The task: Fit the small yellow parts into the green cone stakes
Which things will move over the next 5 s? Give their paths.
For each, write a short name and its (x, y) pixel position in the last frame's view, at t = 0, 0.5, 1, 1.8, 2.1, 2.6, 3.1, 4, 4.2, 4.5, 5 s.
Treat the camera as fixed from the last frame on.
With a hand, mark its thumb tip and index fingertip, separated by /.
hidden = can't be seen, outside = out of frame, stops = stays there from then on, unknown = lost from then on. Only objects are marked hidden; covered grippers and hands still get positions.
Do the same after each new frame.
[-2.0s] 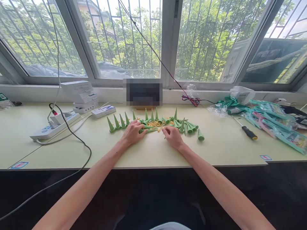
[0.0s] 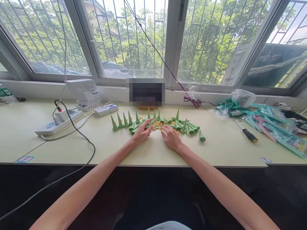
left hand: (154, 126)/(154, 120) (155, 130)/(156, 123) (157, 130)/(158, 126) (156, 129)/(156, 125) (157, 129)/(156, 126) (157, 129)/(157, 126) (157, 130)/(156, 126) (159, 132)/(156, 129) stops
right hand: (163, 132)/(159, 129) (160, 133)/(159, 133) (164, 134)/(161, 134) (166, 134)/(161, 133) (164, 134)/(163, 132) (164, 134)/(164, 131) (164, 134)/(165, 134) (164, 129)/(162, 130) (163, 130)/(161, 130) stops

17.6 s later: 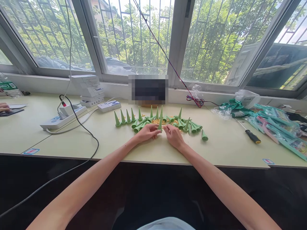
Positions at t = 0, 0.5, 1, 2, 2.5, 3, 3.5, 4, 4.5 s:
left hand: (162, 132)/(164, 129) (162, 130)/(162, 132) (163, 131)/(163, 133) (163, 133)/(164, 128) (162, 131)/(163, 129) (162, 133)/(163, 128) (162, 133)/(164, 128) (162, 132)/(165, 130) (162, 133)/(163, 136)
right hand: (165, 127)/(165, 133) (165, 128)/(164, 128) (166, 128)/(165, 132) (166, 128)/(167, 134) (165, 127)/(166, 133) (165, 128)/(167, 134) (164, 128)/(168, 135) (162, 130)/(165, 134) (161, 133)/(163, 136)

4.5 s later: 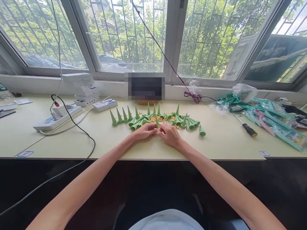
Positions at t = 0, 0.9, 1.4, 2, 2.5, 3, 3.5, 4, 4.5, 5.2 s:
green cone stake: (157, 123) (157, 122) (158, 123) (157, 123) (157, 123) (157, 123) (157, 126) (157, 131) stops
left hand: (160, 131)/(160, 133) (160, 130)/(160, 131) (159, 130)/(160, 131) (159, 130)/(160, 131) (159, 130)/(158, 133) (159, 129)/(158, 132) (159, 129)/(157, 123) (159, 129)/(158, 128) (160, 135)/(159, 130) (154, 121)/(153, 123)
right hand: (159, 130)/(161, 133) (160, 127)/(164, 133) (161, 128)/(165, 133) (161, 127)/(165, 133) (161, 127)/(165, 132) (161, 126)/(165, 132) (169, 120)/(169, 126) stops

